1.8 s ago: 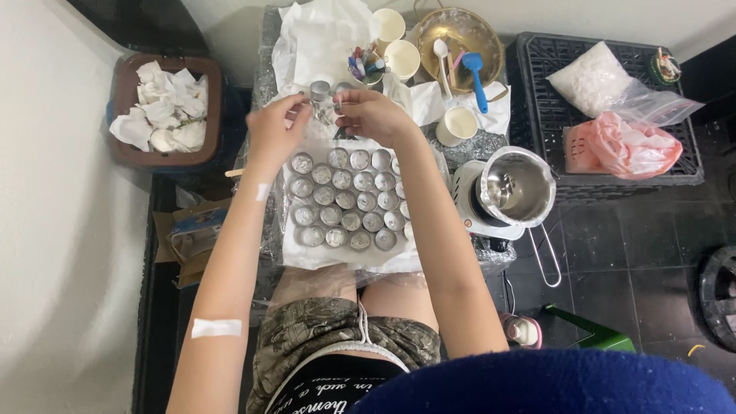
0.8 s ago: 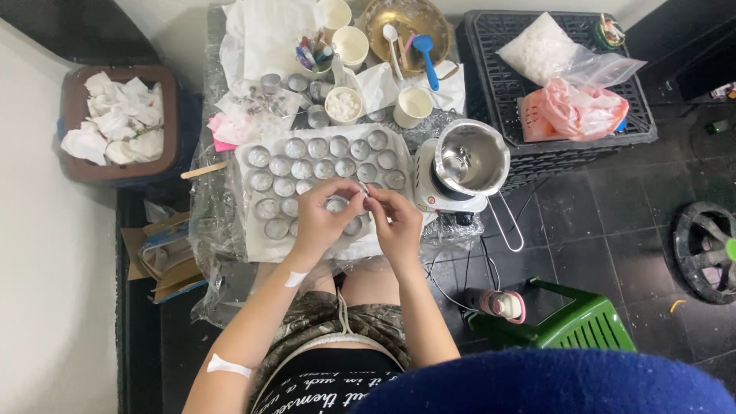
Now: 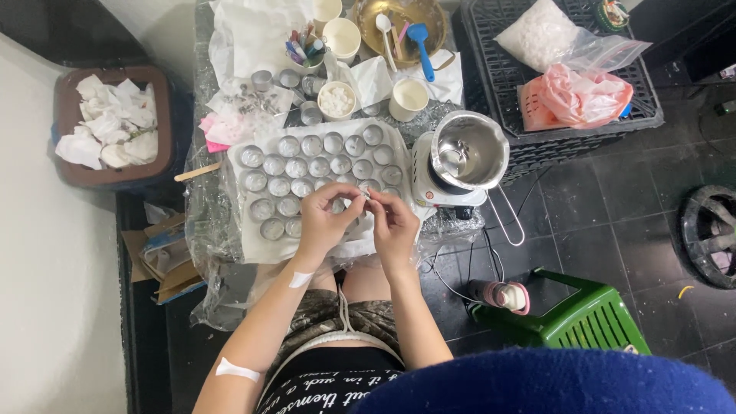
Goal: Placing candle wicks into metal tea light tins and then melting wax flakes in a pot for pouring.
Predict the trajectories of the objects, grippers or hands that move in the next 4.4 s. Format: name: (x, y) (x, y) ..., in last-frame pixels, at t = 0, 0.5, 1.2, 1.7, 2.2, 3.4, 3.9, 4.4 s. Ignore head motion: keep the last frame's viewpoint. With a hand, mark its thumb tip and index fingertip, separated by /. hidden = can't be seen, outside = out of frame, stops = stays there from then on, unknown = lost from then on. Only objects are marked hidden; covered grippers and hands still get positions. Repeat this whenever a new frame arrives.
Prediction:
small candle wick with metal tab: (367, 194) (367, 195) (369, 207) (371, 209) (369, 206) (369, 208) (379, 211) (376, 208)
left hand: (361, 200)/(359, 193) (361, 199)/(361, 195) (360, 202)/(368, 202) (364, 209)/(368, 206) (365, 210)/(368, 202) (357, 200)/(360, 194) (368, 216)/(374, 213) (378, 262)/(382, 249)
right hand: (372, 200)/(371, 192) (374, 200)/(373, 191) (376, 206)/(380, 200) (377, 205)/(380, 202) (372, 198)/(375, 194) (377, 211)/(381, 199) (392, 209)/(391, 204) (381, 208)/(382, 201)

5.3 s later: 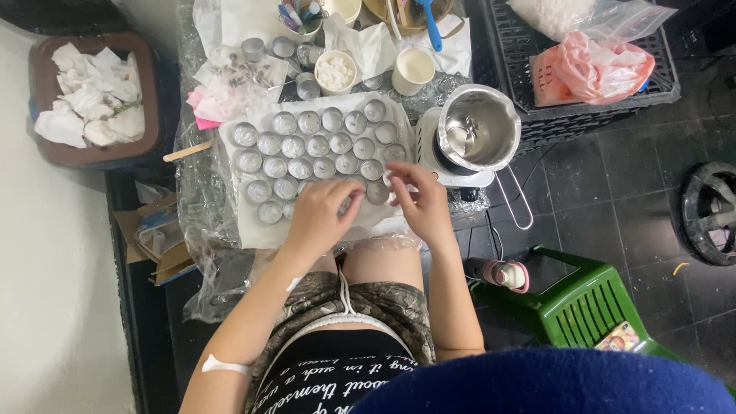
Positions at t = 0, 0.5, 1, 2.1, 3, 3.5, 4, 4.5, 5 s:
small candle wick with metal tab: hidden (372, 197) (372, 198) (334, 146) hidden hidden (357, 120) (357, 120) hidden
left hand: (360, 198)/(358, 192) (367, 202)/(369, 193) (361, 202)/(367, 195) (336, 153)/(333, 149) (380, 125)/(381, 126) (379, 125)/(380, 128) (362, 186)/(348, 190) (322, 180)/(313, 190) (265, 141)/(267, 127)
right hand: (392, 181)/(387, 169) (387, 199)/(385, 188) (384, 203)/(383, 199) (382, 187)/(383, 171) (385, 198)/(384, 190) (384, 200)/(382, 193) (397, 173)/(379, 157) (346, 173)/(323, 159) (289, 173)/(277, 119)

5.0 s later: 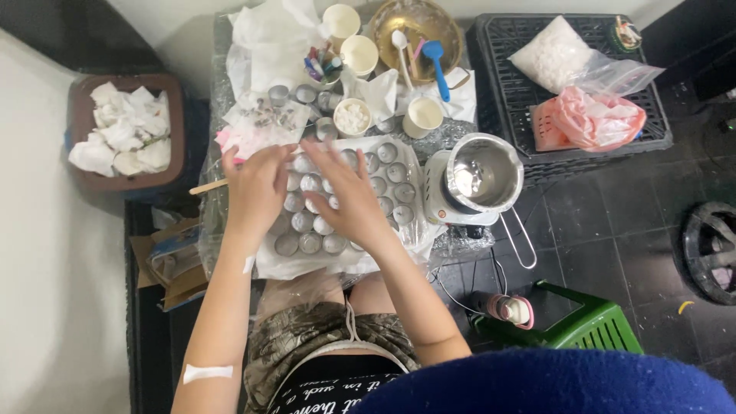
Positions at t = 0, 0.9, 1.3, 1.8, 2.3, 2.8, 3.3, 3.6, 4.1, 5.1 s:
paper cup for wax flakes: (352, 117) (352, 117) (369, 105) (508, 196) (540, 190) (535, 182) (529, 183) (528, 184) (532, 177) (542, 172)
white wax flakes: (352, 116) (352, 116) (373, 107) (503, 197) (535, 189) (530, 182) (521, 182) (521, 184) (509, 182) (487, 177)
left hand: (289, 165)/(291, 152) (355, 139)/(346, 114) (373, 131)/(356, 93) (478, 229)/(513, 159) (463, 195)/(461, 161) (496, 209)/(499, 168) (497, 211)/(508, 160) (499, 207)/(506, 166) (467, 179)/(477, 146) (469, 175)/(478, 153)
right hand: (311, 197)/(305, 147) (474, 245)/(476, 219) (473, 244)/(480, 219) (454, 219)/(503, 173) (503, 203)/(537, 177) (496, 197)/(541, 172) (498, 199)/(528, 173) (502, 192)/(526, 176) (494, 196)/(521, 159) (508, 184)/(535, 156)

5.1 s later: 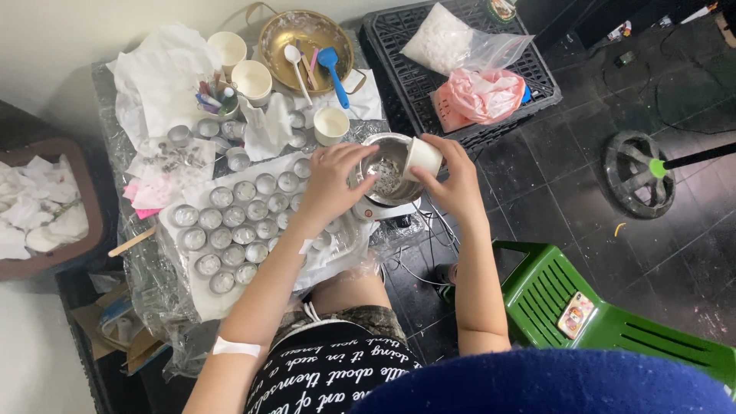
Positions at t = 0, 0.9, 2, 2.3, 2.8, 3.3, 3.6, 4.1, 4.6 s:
paper cup for wax flakes: (422, 160) (413, 160) (406, 156) (407, 157) (412, 152) (430, 149) (429, 154) (432, 150) (438, 153)
left hand: (373, 174)/(374, 151) (401, 185)/(410, 132) (398, 178)/(406, 137) (397, 177)/(404, 141) (399, 177)/(402, 134) (376, 154)/(379, 134) (385, 164)/(393, 143) (392, 179)/(381, 133) (385, 185)/(375, 173)
right hand: (411, 172)/(426, 140) (408, 179)/(423, 137) (400, 177)/(424, 129) (401, 177)/(417, 135) (407, 168)/(428, 129) (443, 154)/(445, 122) (453, 154)/(419, 146) (449, 162)/(454, 126) (450, 165)/(461, 131)

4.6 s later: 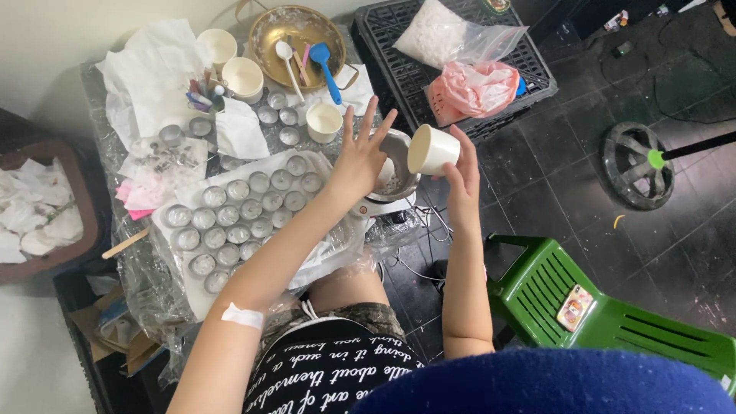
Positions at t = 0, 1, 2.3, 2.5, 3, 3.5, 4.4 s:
paper cup for wax flakes: (432, 151) (438, 152) (442, 164) (449, 149) (407, 156) (332, 111) (315, 117)
left hand: (380, 184)/(370, 171) (381, 165)/(387, 160) (386, 161)/(380, 160) (390, 168)/(379, 164) (392, 180)/(374, 163) (355, 136)/(321, 86) (326, 138)/(302, 98)
right hand: (444, 163)/(455, 127) (449, 165)/(457, 131) (470, 158)/(442, 130) (465, 156)/(459, 127) (419, 171)/(425, 136) (442, 176)/(459, 141) (446, 188)/(465, 157)

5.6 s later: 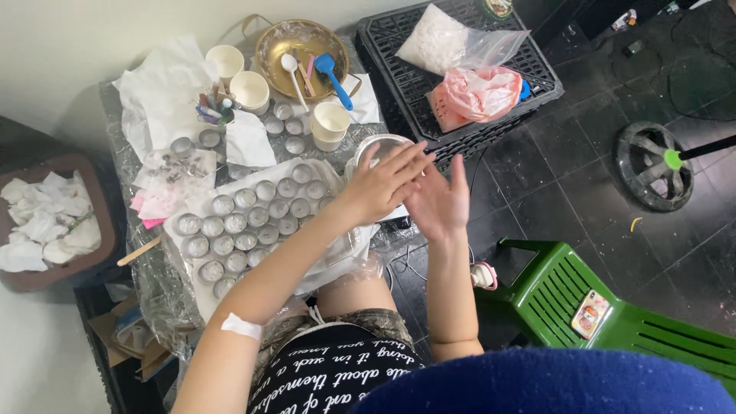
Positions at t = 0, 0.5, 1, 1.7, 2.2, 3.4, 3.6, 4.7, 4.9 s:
blue silicone spatula: (331, 77) (331, 77) (331, 77) (331, 77) (331, 77) (331, 77) (337, 85) (418, 168) (415, 184)
left hand: (416, 188)/(431, 156) (408, 182)/(411, 157) (392, 146)/(415, 132) (327, 123)/(396, 117) (403, 201)/(383, 250) (263, 212)/(263, 195) (240, 221)/(239, 211) (365, 187)/(358, 152) (374, 175)/(367, 160)
right hand: (456, 156)/(403, 146) (473, 160)/(427, 151) (449, 175)/(423, 206) (394, 208)/(374, 198) (423, 158)/(372, 161) (377, 132)/(392, 129) (354, 111)/(365, 100) (483, 204)/(477, 189) (475, 212)/(469, 199)

